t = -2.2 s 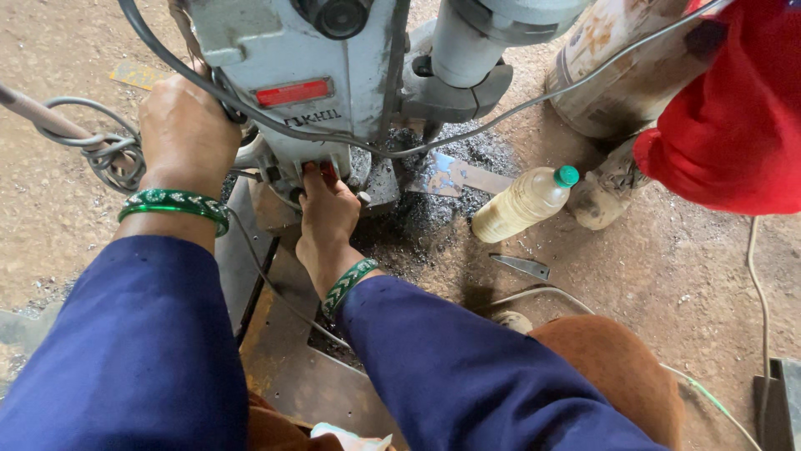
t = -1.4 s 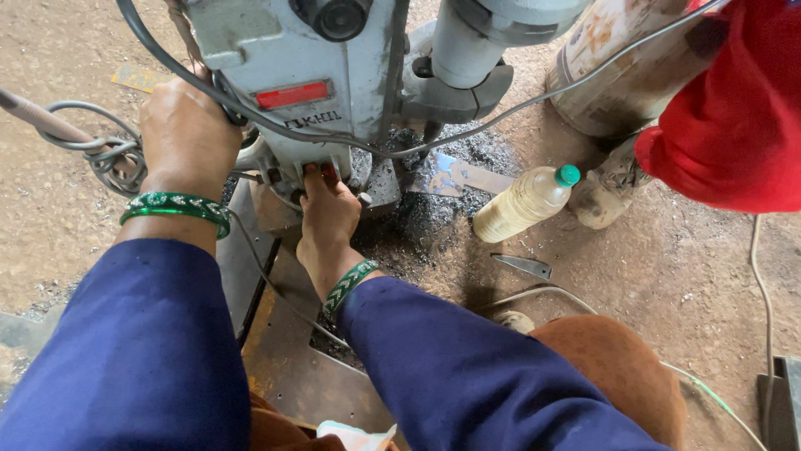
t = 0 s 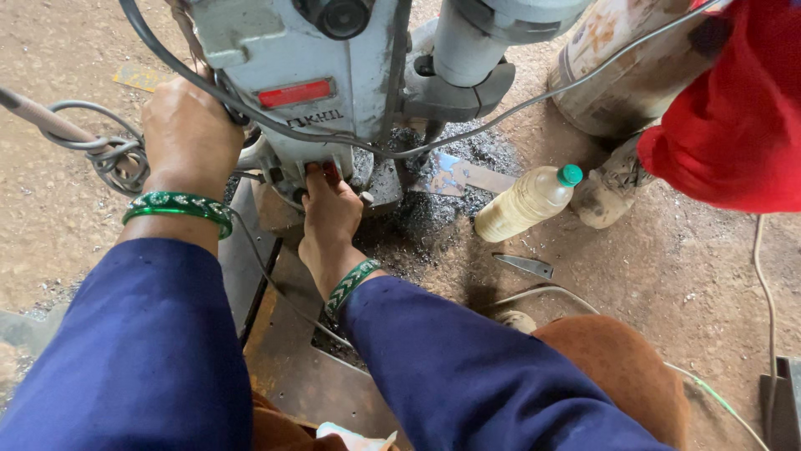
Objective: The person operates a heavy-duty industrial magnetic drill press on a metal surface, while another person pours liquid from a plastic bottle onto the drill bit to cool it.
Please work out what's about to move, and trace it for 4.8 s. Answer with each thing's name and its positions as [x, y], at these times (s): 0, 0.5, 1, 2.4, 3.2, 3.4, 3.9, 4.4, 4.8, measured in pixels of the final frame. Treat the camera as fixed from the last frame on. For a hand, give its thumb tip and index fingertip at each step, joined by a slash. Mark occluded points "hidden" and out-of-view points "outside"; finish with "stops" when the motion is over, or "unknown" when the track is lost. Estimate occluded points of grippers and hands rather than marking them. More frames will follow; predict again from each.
left hand: [236, 110]/[224, 101] [237, 105]/[224, 95] [235, 108]/[225, 98] [242, 104]/[229, 94] [243, 111]/[228, 97] [239, 109]/[231, 98] [243, 112]/[228, 98] [239, 102]/[235, 102] [257, 81]/[265, 93]
right hand: [314, 165]/[309, 166] [313, 167]/[309, 164] [313, 168]/[309, 167] [314, 167]/[310, 165] [314, 168]/[310, 166] [314, 168]/[311, 167] [313, 168]/[308, 168] [307, 195]/[306, 204] [286, 412]/[270, 331]

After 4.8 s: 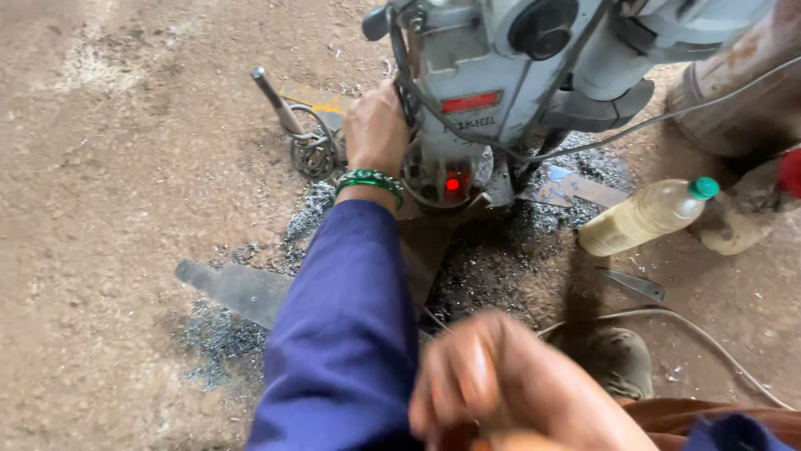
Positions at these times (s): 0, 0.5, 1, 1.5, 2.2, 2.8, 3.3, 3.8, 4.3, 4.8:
plastic bottle with green cap: [645, 217] [645, 217] [645, 217] [645, 217] [645, 217] [645, 217] [512, 254] [534, 270] [544, 266] [530, 260]
left hand: [392, 89]/[393, 100] [423, 93]/[426, 96] [442, 75]/[446, 82] [398, 74]/[399, 79] [377, 105]/[376, 102] [379, 111]/[374, 95] [374, 105]/[369, 102] [368, 109]/[364, 102] [363, 109]/[359, 108] [369, 109]/[364, 104]
right hand: [448, 313]/[443, 249] [370, 123]/[372, 69] [346, 90]/[347, 34] [343, 148]/[348, 98] [424, 202]/[430, 181] [445, 231]/[443, 217] [511, 262]/[497, 232] [522, 286]/[524, 259] [527, 271]/[542, 258] [512, 260]/[525, 254]

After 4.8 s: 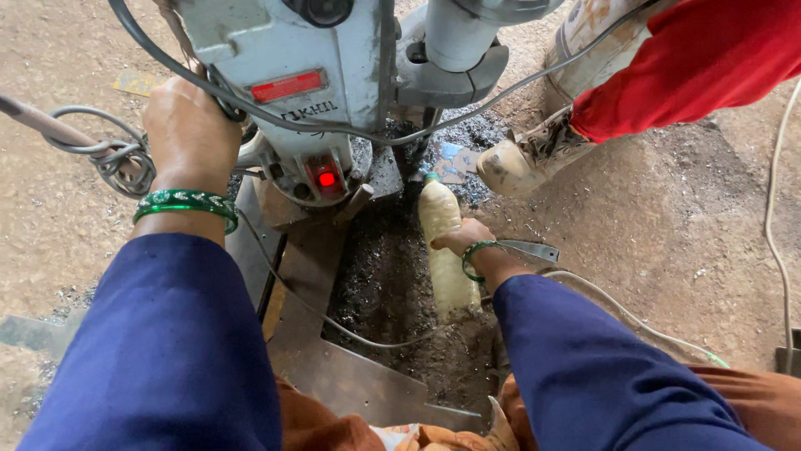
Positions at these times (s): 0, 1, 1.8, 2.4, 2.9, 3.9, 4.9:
plastic bottle with green cap: [448, 248] [443, 237] [438, 237] [442, 239] [488, 220] [494, 223] [494, 223]
right hand: [436, 246]/[451, 236] [429, 233]/[446, 227] [428, 240]/[441, 230] [430, 247]/[440, 234] [470, 231]/[488, 218] [319, 157]/[315, 174] [327, 161]/[324, 157]

